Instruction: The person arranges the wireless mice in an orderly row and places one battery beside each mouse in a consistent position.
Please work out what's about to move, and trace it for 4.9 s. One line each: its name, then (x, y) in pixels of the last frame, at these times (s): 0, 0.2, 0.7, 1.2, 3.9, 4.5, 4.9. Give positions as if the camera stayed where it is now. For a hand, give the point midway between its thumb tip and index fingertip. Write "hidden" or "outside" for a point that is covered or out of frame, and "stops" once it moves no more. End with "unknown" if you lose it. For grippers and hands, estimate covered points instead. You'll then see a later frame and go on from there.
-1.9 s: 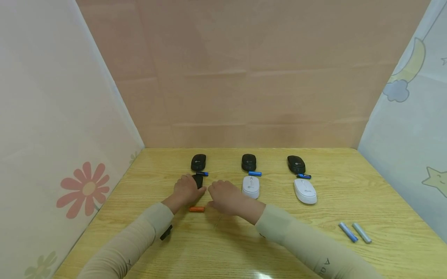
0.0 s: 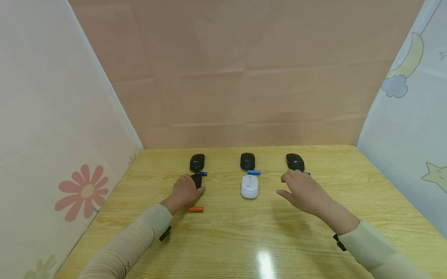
light gray battery: hidden hidden hidden (364, 233) (361, 225) (355, 207) (341, 199)
right hand: (286, 191) (293, 192) (313, 196) (340, 200) (375, 234) (367, 216) (353, 209)

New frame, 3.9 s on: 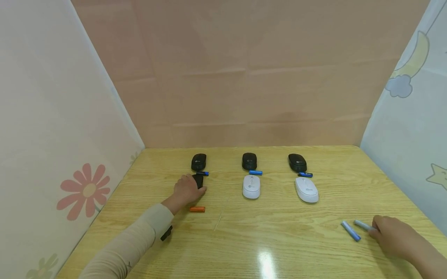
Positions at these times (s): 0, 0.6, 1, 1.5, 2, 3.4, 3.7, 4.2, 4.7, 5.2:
light gray battery: (365, 226) (358, 209) (344, 200) (320, 195) (301, 195) (261, 200) (255, 203) stops
right hand: (379, 236) (371, 218) (356, 210) (332, 203) (312, 202) (271, 206) (266, 207) stops

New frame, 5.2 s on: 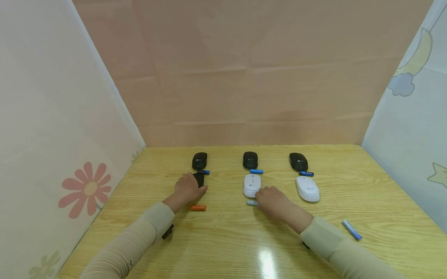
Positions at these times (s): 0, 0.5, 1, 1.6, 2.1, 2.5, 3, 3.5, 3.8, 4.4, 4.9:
right hand: (265, 207) (265, 206) (265, 206) (265, 206) (265, 206) (265, 206) (268, 204) (275, 200) (284, 197) (307, 194) (328, 202)

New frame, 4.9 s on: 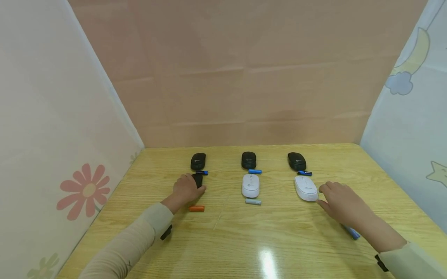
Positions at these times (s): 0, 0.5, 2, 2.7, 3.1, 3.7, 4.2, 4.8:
blue and white battery: (352, 231) (352, 231) (349, 228) (348, 227) (346, 213) (326, 205) (318, 205) (315, 207)
right hand: (326, 201) (346, 215) (360, 240) (360, 237) (357, 225) (337, 213) (328, 214) (326, 214)

